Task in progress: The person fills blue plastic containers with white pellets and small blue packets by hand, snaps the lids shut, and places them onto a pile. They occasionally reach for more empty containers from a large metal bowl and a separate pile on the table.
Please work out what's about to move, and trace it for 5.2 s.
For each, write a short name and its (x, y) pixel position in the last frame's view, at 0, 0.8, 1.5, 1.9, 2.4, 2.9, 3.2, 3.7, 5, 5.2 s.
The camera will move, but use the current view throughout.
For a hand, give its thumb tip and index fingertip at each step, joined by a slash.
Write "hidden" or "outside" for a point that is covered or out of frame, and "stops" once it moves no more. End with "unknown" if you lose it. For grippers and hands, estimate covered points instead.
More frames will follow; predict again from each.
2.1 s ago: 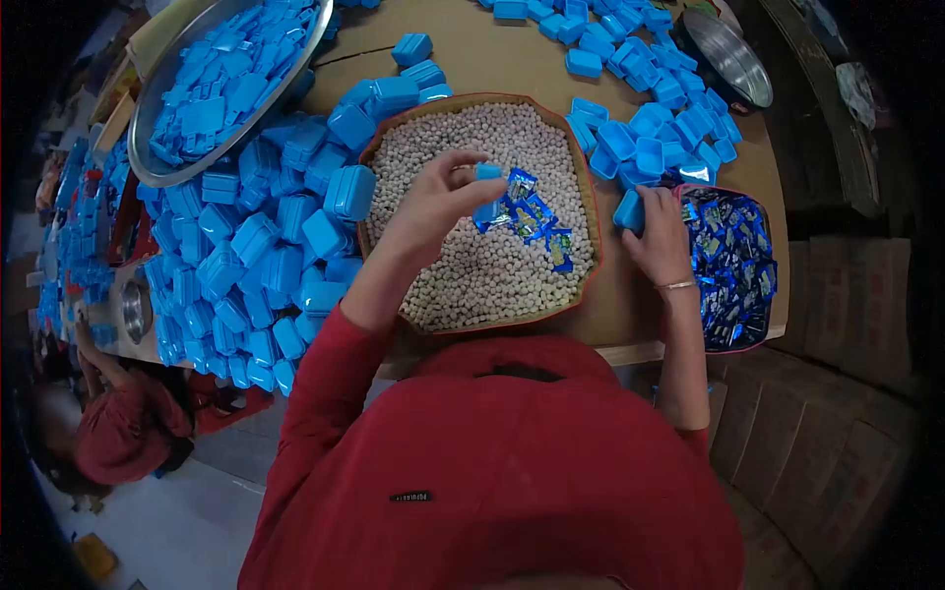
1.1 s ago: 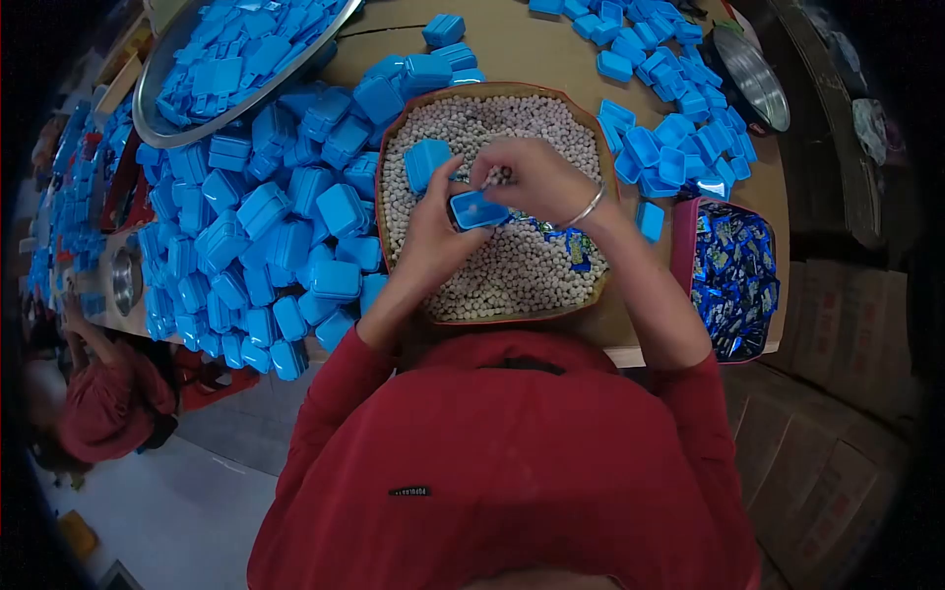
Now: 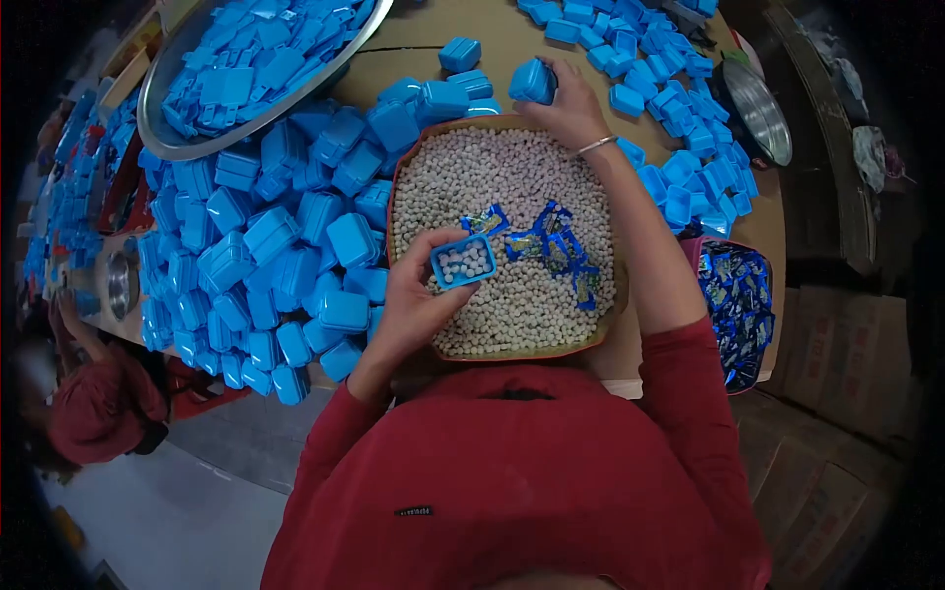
blue plastic container half: (462, 263) (467, 255) (478, 263) (481, 261) (482, 260) (484, 261) (479, 257) (479, 261) (474, 280) (469, 268)
closed blue plastic box: (533, 83) (525, 101) stops
blue plastic container half: (629, 152) (629, 152) (629, 152) (629, 152) (629, 152) (627, 150) (637, 130) (513, 241) (475, 272) (469, 262)
left hand: (474, 283)/(462, 236) (476, 277)/(469, 231) (490, 285)/(490, 244) (487, 285)/(487, 242) (485, 286)/(483, 239) (489, 284)/(487, 241) (485, 286)/(484, 240) (486, 286)/(482, 247) (476, 273)/(478, 252) (470, 250)/(483, 241)
right hand: (520, 105)/(540, 59) (527, 206)/(520, 200) (511, 278)/(503, 265) (560, 254)/(556, 246) (625, 150)/(623, 146) (642, 158)/(640, 146) (640, 139)/(636, 116) (522, 266)/(530, 251) (654, 149)/(655, 145) (663, 167)/(663, 160)

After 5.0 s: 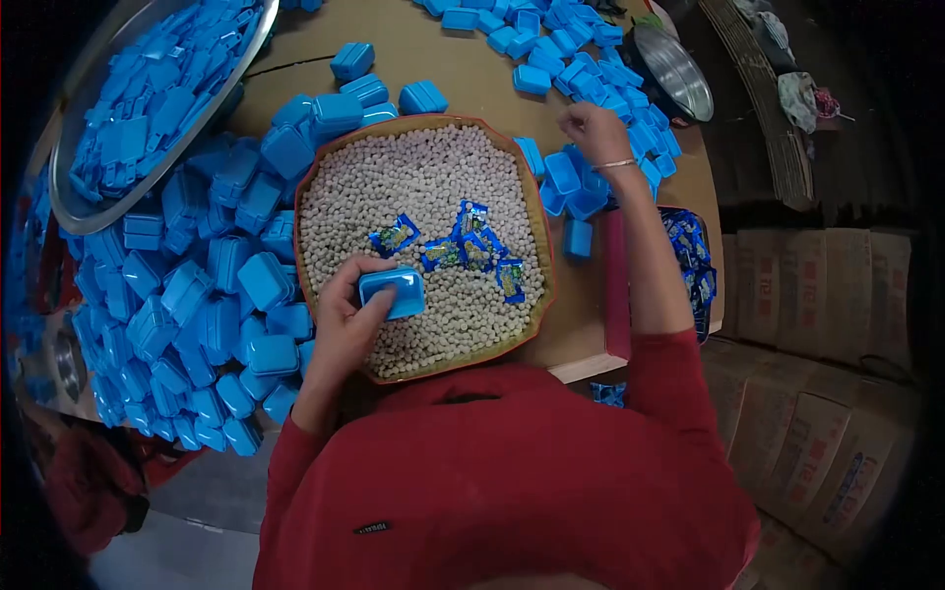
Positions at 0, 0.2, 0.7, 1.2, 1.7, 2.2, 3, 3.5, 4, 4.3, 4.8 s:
blue plastic container half: (391, 299) (383, 289) (393, 285) (414, 311) (413, 351) (428, 353) (398, 311) (429, 307) (419, 287) (391, 290) (385, 284)
blue plastic container half: (391, 291) (383, 282) (390, 265) (426, 289) (445, 337) (434, 367) (396, 300) (428, 294) (418, 276) (391, 281) (386, 277)
small blue foil packet: hidden hidden hidden hidden hidden hidden hidden (462, 292) (426, 281) (391, 284) (386, 279)
left hand: (392, 292)/(391, 270) (380, 271)/(393, 257) (401, 291)/(399, 254) (454, 327)/(440, 276) (462, 396)/(444, 327) (421, 373)/(429, 347) (394, 311)/(393, 275) (433, 314)/(429, 272) (420, 299)/(418, 253) (414, 292)/(402, 264) (405, 293)/(385, 256)
right hand: (565, 126)/(565, 121) (577, 142)/(576, 135) (500, 227)/(499, 213) (461, 315)/(433, 289) (472, 355)/(448, 345) (463, 380)/(454, 324) (612, 190)/(613, 173) (476, 296)/(477, 280) (445, 295)/(454, 271) (323, 131)/(327, 125) (265, 46)/(256, 40)

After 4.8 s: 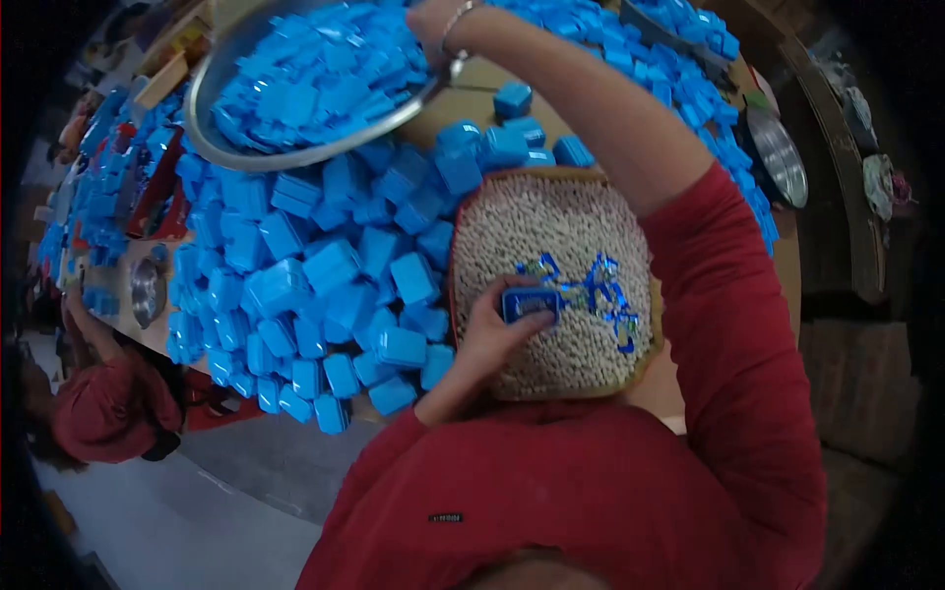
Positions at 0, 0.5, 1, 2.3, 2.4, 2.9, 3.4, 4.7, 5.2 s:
blue plastic container half: (530, 310) (555, 318) (557, 322) (575, 293) (575, 306) (580, 305) (569, 325) hidden hidden
blue plastic container half: (530, 304) (557, 314) (559, 318) (571, 308) (568, 317) (575, 319) (569, 333) hidden hidden
blue plastic container half: hidden hidden (694, 279) (694, 279) (694, 279) (694, 279) (694, 279) (694, 279) (612, 291)
blue plastic container half: hidden hidden hidden hidden hidden hidden (757, 263) (699, 202) (689, 193)
blue lid with tabs: hidden (559, 312) (559, 315) (570, 323) (565, 328) (575, 330) (569, 339) hidden hidden
left hand: (547, 321)/(534, 286) (568, 339)/(562, 284) (570, 343)/(564, 288) (567, 328)/(552, 267) (580, 339)/(575, 284) (593, 340)/(581, 268) (566, 340)/(587, 298) (489, 153)/(486, 103) (568, 287)/(579, 246)
right hand: (449, 66)/(439, 57) (598, 335)/(590, 312) (591, 339)/(584, 317) (574, 331)/(590, 278) (571, 339)/(588, 293) (580, 345)/(610, 314) (596, 351)/(602, 342) (716, 209)/(712, 212) (640, 324)/(649, 323)

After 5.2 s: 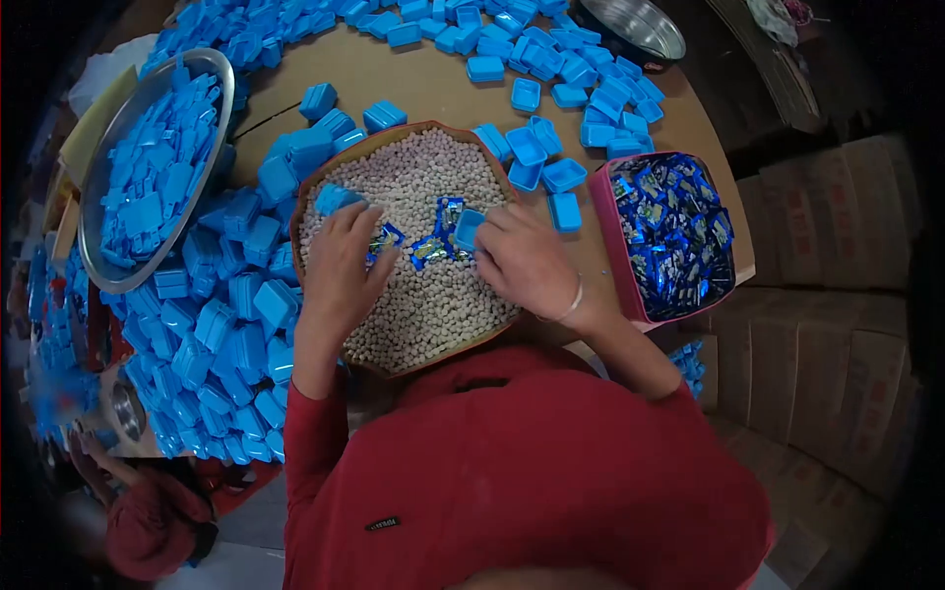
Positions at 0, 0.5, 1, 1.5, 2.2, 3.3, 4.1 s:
blue plastic container half: (565, 211) (565, 211) (565, 211) (565, 211) (565, 211) (565, 211) (562, 267)
blue plastic container half: (470, 229) (566, 206) (510, 232) (405, 175) (379, 245) (408, 298) (406, 290)
left hand: (387, 250)/(377, 209) (339, 261)/(322, 227) (333, 199)/(314, 155) (286, 122)/(250, 109) (325, 278)/(330, 245) (375, 282)/(399, 274) (413, 323)/(405, 276)
right hand: (485, 252)/(493, 246) (556, 223)/(576, 214) (509, 258)/(498, 208) (419, 186)/(395, 175) (384, 273)/(362, 229) (413, 308)/(408, 299) (567, 292)/(561, 250)

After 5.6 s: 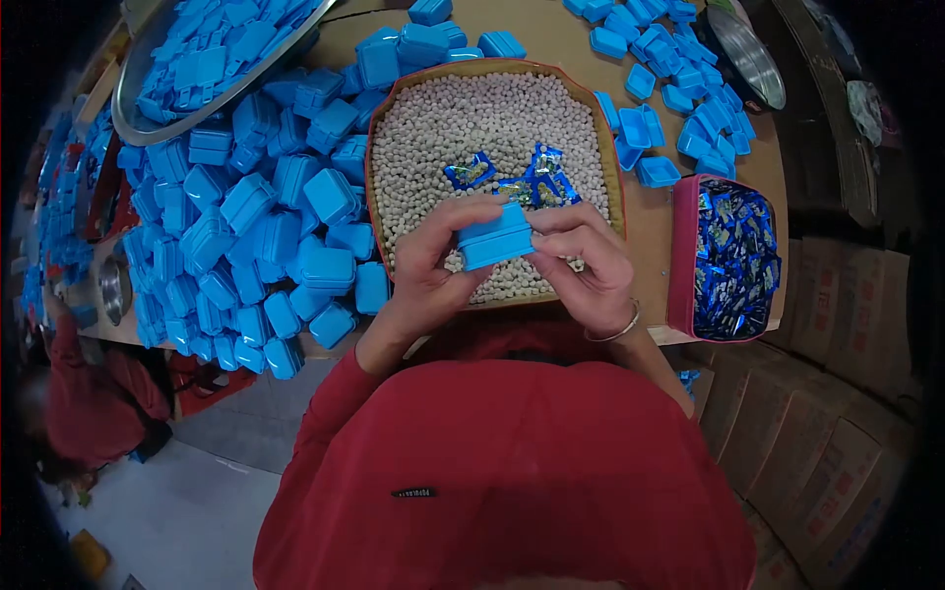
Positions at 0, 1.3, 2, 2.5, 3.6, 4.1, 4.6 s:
blue plastic container half: (496, 248) (430, 209) (470, 205) (483, 207) (455, 205) (435, 184) (454, 192)
blue plastic container half: (492, 224) (432, 217) (471, 213) (483, 214) (460, 212) (438, 192) (456, 198)
small blue foil packet: (470, 171) (458, 168) (472, 207) (472, 210) hidden hidden hidden
small blue foil packet: (545, 161) hidden (545, 158) (505, 192) (469, 209) (446, 189) (459, 196)
blue lid with tabs: hidden hidden hidden hidden hidden (426, 90) (504, 152)
left hand: (494, 258)/(497, 214) (404, 192)/(429, 180) (471, 229)/(469, 179) (454, 193)/(478, 177) (470, 232)/(464, 182) (451, 209)/(432, 167) (467, 222)/(449, 166)
right hand: (530, 254)/(536, 245) (469, 163)/(473, 146) (541, 159)/(547, 138) (523, 190)/(523, 163) (262, 36)/(243, 36) (445, 89)/(451, 89) (513, 173)/(523, 153)

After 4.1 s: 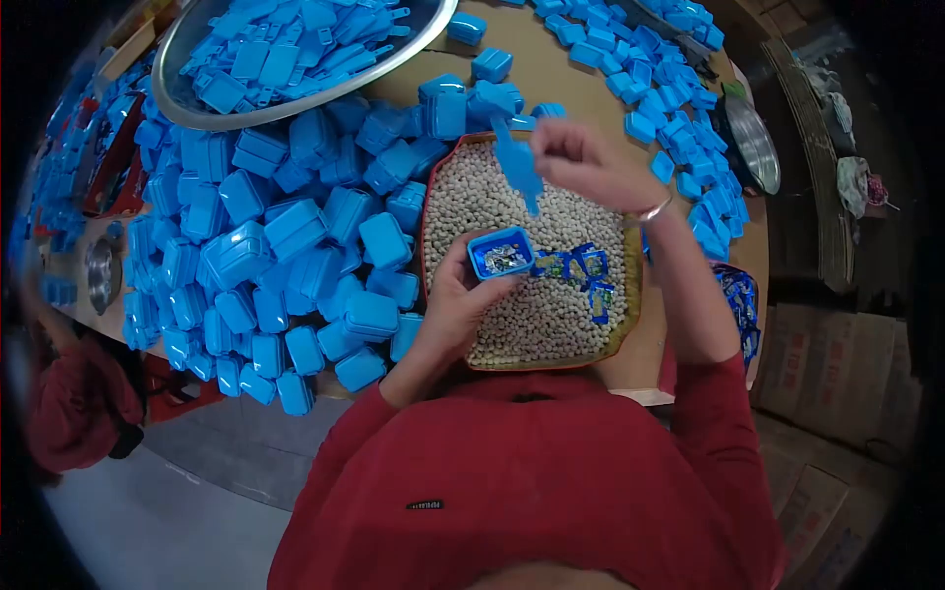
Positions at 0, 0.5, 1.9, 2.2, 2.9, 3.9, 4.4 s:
blue plastic container half: (501, 254) (516, 263) (533, 292) (544, 295) (554, 274) (565, 306) (565, 272)
blue plastic container half: (501, 261) (516, 269) (542, 277) (550, 281) (560, 258) (565, 296) (567, 256)
blue lid with tabs: (517, 165) (550, 227) (531, 298) (543, 303) (554, 284) (566, 312) (561, 288)
left hand: (514, 280)/(496, 235) (525, 294)/(512, 237) (536, 315)/(533, 266) (543, 322)/(549, 274) (537, 294)/(538, 242) (563, 301)/(565, 262) (559, 304)/(538, 246)
right hand: (537, 171)/(539, 170) (554, 247)/(567, 231) (559, 299)/(559, 259) (556, 313)/(558, 264) (566, 298)/(563, 249) (553, 323)/(590, 291) (565, 320)/(596, 258)

